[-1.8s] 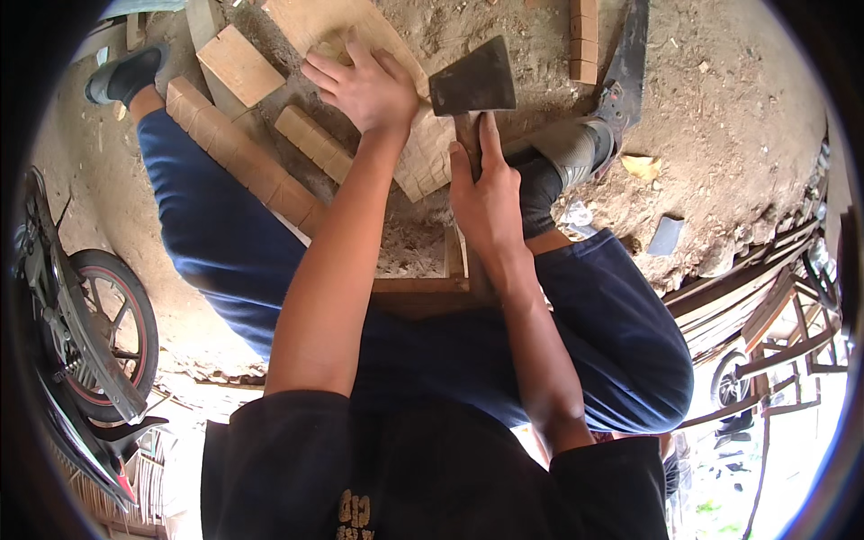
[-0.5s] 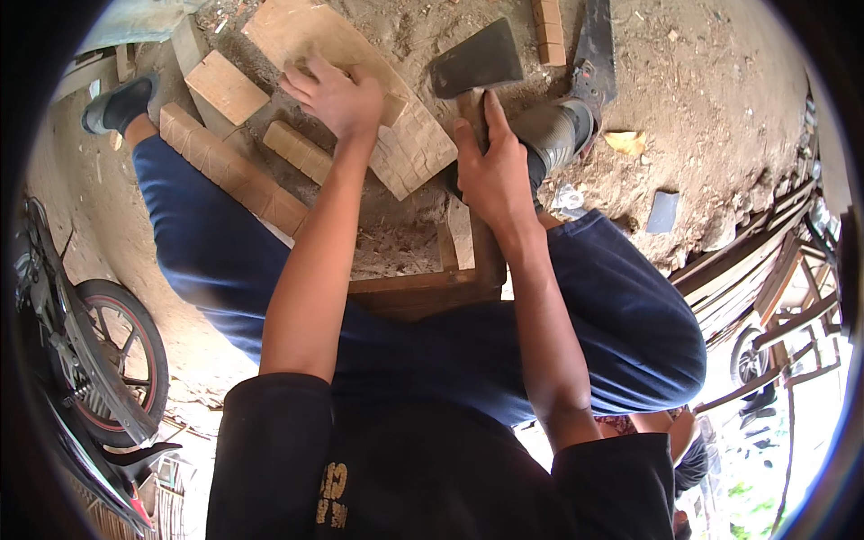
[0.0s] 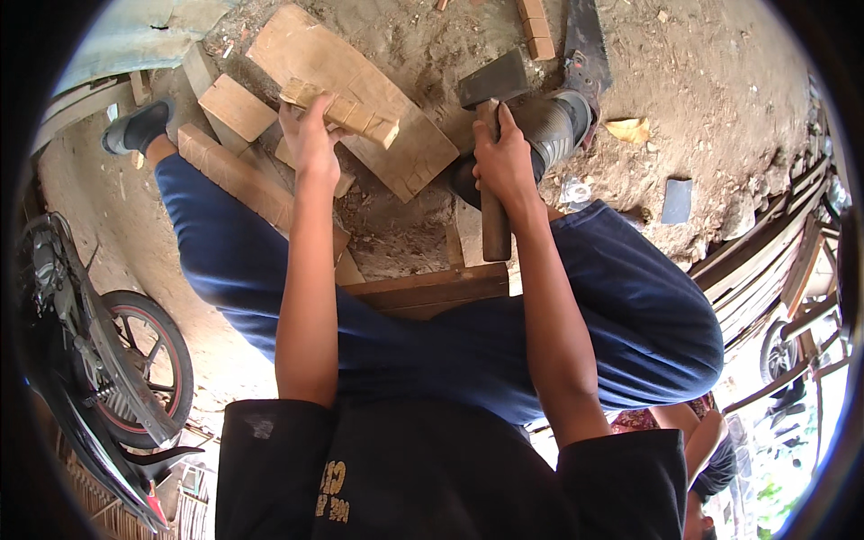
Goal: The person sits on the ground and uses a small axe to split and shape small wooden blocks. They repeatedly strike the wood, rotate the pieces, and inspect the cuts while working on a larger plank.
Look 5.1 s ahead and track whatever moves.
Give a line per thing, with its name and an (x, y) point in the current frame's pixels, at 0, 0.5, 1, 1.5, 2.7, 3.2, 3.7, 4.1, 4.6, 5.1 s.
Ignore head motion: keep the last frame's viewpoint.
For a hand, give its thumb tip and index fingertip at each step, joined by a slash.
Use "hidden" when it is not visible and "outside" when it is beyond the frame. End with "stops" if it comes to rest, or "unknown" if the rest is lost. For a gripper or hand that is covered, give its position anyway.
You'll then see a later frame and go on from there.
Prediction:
small axe with wooden handle: (493, 132) (501, 111) stops
pale notched wooden block: (342, 112) (325, 129) (276, 171) (281, 187) (253, 209) (289, 167) (328, 93) (339, 83) (344, 85) (350, 85)
left hand: (329, 91)/(305, 88) (275, 110)/(280, 63) (229, 170)/(221, 120) (248, 175)/(238, 147) (216, 201)/(228, 183) (254, 156)/(268, 153) (312, 71)/(310, 79) (320, 67)/(268, 54) (356, 101)/(354, 68) (369, 94)/(354, 63)
right hand: (479, 124)/(500, 110) (408, 176)/(426, 119) (359, 208)/(358, 193) (342, 233)/(314, 214) (463, 93)/(462, 85) (443, 89)/(443, 82) (446, 85)/(446, 90) (444, 82)/(443, 78) (404, 76)/(401, 76) (387, 72)/(386, 70)

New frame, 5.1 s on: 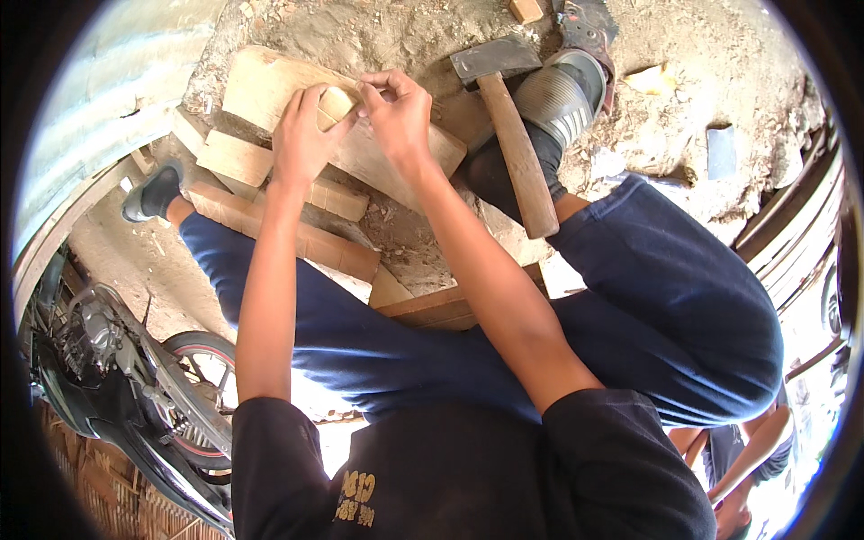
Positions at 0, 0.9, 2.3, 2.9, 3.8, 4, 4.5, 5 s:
small axe with wooden handle: (504, 112) (504, 112) (504, 112) (504, 112) (494, 101) (485, 99) (397, 113) (409, 99)
pale notched wooden block: (331, 108) (330, 121) (335, 130) (332, 132) (332, 143) stops
small thin nail: (359, 89) (338, 93) (344, 87) (354, 85) (367, 83) stops
left hand: (353, 111)/(327, 85) (353, 115)/(329, 86) (360, 107)/(346, 87) (361, 96)/(353, 87) (364, 93)/(360, 86) stops
right hand: (362, 84)/(361, 82) (354, 97)/(345, 87) (350, 89)/(345, 81) (362, 91)/(359, 80) (487, 113)/(507, 107) (467, 69)/(470, 77) (407, 118)/(431, 94) (411, 105)/(435, 82)

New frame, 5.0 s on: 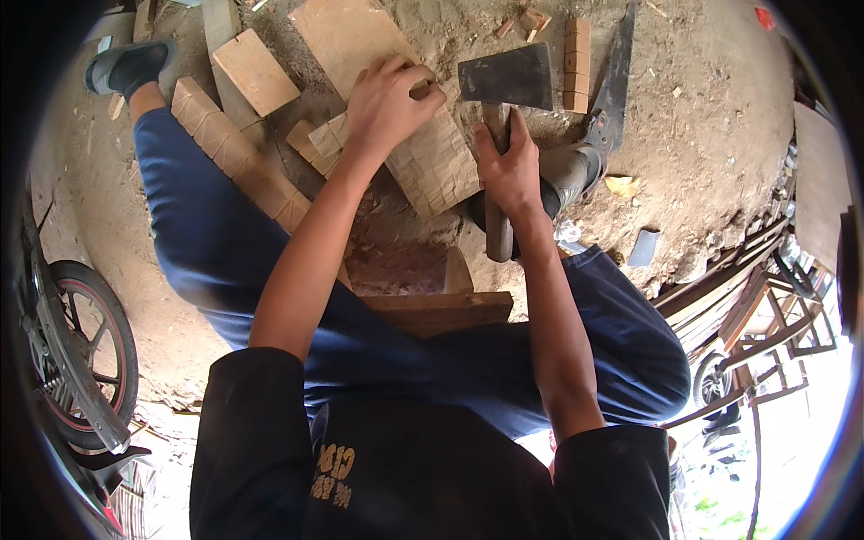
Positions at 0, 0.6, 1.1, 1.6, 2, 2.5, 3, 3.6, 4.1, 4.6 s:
small axe with wooden handle: (499, 127) (487, 126) (485, 127) (486, 129) (490, 131) (482, 134) (467, 132) (470, 133) (483, 126) (481, 133)
right hand: (472, 127)/(491, 118) (469, 136)/(490, 104) (469, 141)/(490, 111) (470, 140)/(493, 111) (475, 144)/(490, 114) (463, 141)/(483, 119) (455, 148)/(470, 122) (453, 144)/(472, 118) (463, 131)/(482, 115) (463, 145)/(479, 122)

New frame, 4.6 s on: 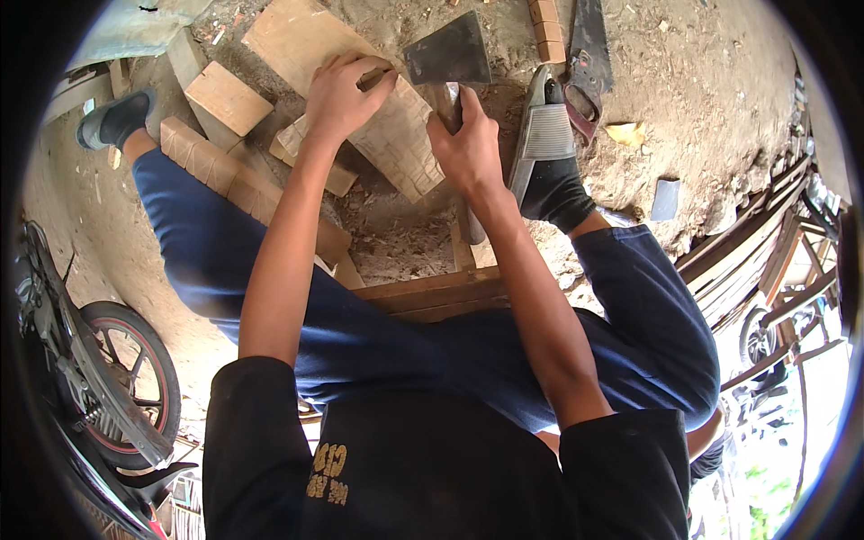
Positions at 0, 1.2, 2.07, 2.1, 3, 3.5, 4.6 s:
small axe with wooden handle: (451, 101) (449, 106) (468, 131) (469, 131) (488, 115) stops
pale notched wooden block: (332, 112) (338, 109) (380, 139) (382, 139) (360, 138) (356, 127) (339, 96)
small thin nail: (396, 72) hidden (374, 109) (375, 109) (406, 114) hidden (392, 70)
left hand: (391, 76)/(385, 68) (407, 84)/(388, 70) (385, 154)/(397, 77) (386, 155)/(400, 78) (400, 181)/(379, 71) (401, 157)/(382, 59) (393, 84)/(389, 64)
right hand: (436, 117)/(450, 92) (432, 120)/(445, 106) (452, 120)/(460, 124) (456, 121)/(467, 125) (420, 98)/(414, 93) (409, 102)/(400, 102) (404, 71)/(397, 73)

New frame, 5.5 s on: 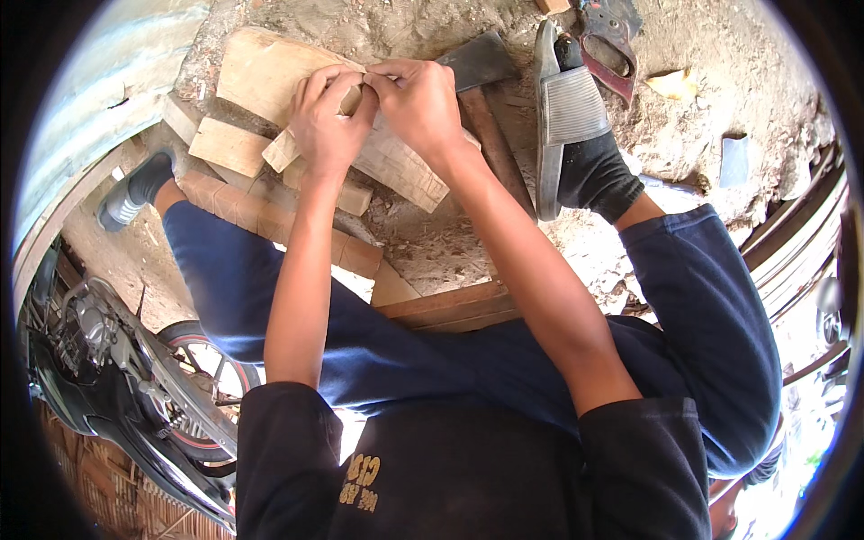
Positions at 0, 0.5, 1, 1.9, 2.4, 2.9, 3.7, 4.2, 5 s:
small axe with wooden handle: (479, 108) (479, 108) (479, 108) (479, 108) (484, 108) (460, 104) (437, 105) (440, 98) (449, 85)
left hand: (366, 88)/(361, 77) (370, 89)/(365, 77) (376, 84)/(358, 66) (370, 86)/(367, 79) (378, 83)/(371, 78) (378, 84)/(373, 81) (381, 84)/(370, 72) (382, 74)/(340, 52) (383, 78)/(331, 71)
right hand: (375, 78)/(370, 71) (378, 78)/(375, 77) (382, 71)/(382, 70) (439, 51)/(438, 54) (468, 108)/(493, 96) (443, 116)/(466, 101) (426, 122)/(449, 105) (431, 115)/(455, 85) (434, 88)/(448, 78)

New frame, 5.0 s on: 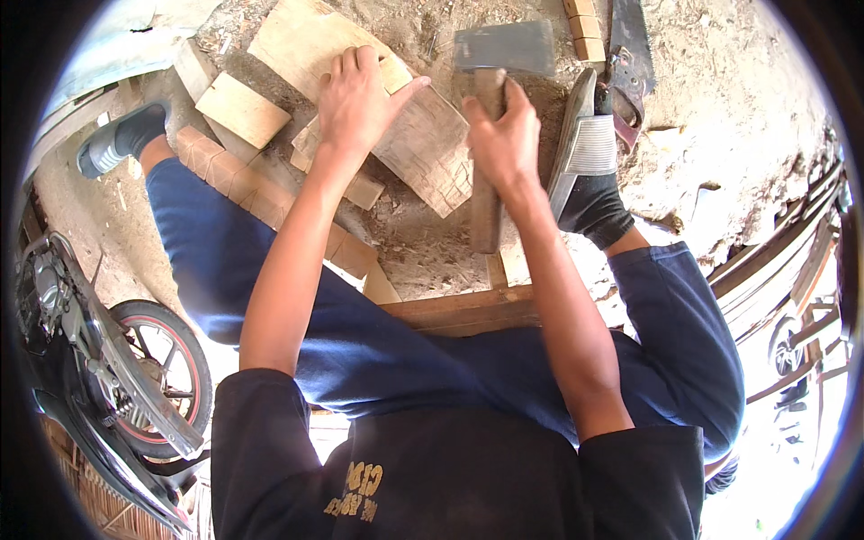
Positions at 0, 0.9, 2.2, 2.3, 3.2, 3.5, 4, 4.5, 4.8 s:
small axe with wooden handle: (491, 103) (521, 106) stops
pale notched wooden block: (356, 103) (330, 166) (343, 128) (341, 121) (350, 96) (340, 105) stops
left hand: (419, 81)/(370, 61) (396, 229)/(345, 123) (380, 144)/(353, 82) (367, 137)/(352, 91) (366, 65)/(370, 40) (378, 105)/(370, 65) (380, 100)/(376, 65) (385, 99)/(384, 69) (387, 92)/(388, 74)
right hand: (471, 102)/(481, 96) (438, 67)/(435, 65) (450, 57)/(444, 52) (445, 56)/(439, 48) (405, 78)/(399, 62) (398, 81)/(391, 70) (402, 82)/(392, 73) (397, 87)/(392, 79) (401, 90)/(395, 79)

